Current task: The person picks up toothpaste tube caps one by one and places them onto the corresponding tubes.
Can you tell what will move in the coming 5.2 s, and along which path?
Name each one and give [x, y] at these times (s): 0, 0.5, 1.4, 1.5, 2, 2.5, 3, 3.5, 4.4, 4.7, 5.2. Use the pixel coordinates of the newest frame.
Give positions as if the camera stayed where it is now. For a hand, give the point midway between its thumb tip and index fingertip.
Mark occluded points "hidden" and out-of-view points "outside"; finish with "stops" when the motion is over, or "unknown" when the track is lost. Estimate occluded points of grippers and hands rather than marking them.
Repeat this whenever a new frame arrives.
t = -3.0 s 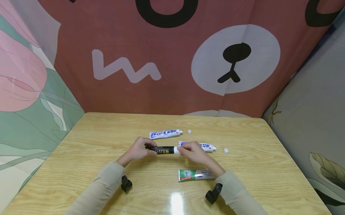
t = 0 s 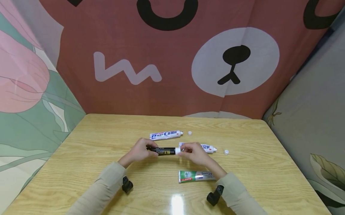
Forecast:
left hand: [160, 153] [161, 154] [161, 154] [161, 155] [161, 154] [162, 154] [162, 153] [162, 156] [167, 150] [173, 147] [182, 144]
right hand: [180, 154] [179, 151] [179, 152] [179, 152] [179, 151] [180, 152] [179, 152] [179, 155] [186, 151] [191, 150] [199, 149]

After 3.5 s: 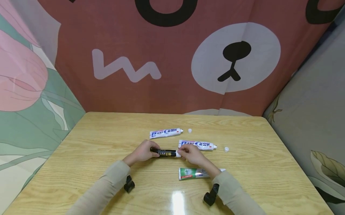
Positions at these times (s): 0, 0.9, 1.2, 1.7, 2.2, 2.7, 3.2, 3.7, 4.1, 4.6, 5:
left hand: [162, 153] [167, 147] [173, 144] [182, 141] [187, 140] [194, 142] [199, 142] [201, 142] [202, 144] [202, 146] [202, 147]
right hand: [179, 153] [186, 149] [191, 147] [199, 146] [207, 146] [216, 145] [222, 144] [227, 146] [226, 148] stops

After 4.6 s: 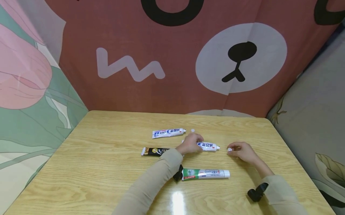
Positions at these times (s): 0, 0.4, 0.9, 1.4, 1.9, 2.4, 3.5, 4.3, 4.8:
small white toothpaste cap: [230, 149] [229, 150] [229, 150] [226, 147] stops

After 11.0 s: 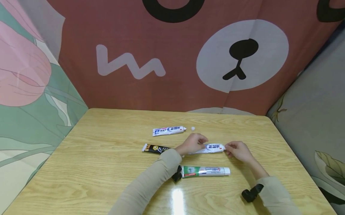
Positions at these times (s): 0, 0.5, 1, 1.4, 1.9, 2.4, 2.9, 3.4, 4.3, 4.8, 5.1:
left hand: [208, 144] [199, 140] [189, 134] [180, 130] [173, 127] [171, 129] [171, 131] [172, 133] [174, 132] [176, 133] [177, 133]
right hand: [227, 147] [222, 141] [214, 135] [207, 132] [198, 128] [194, 128] [194, 130] [194, 130] [195, 125] stops

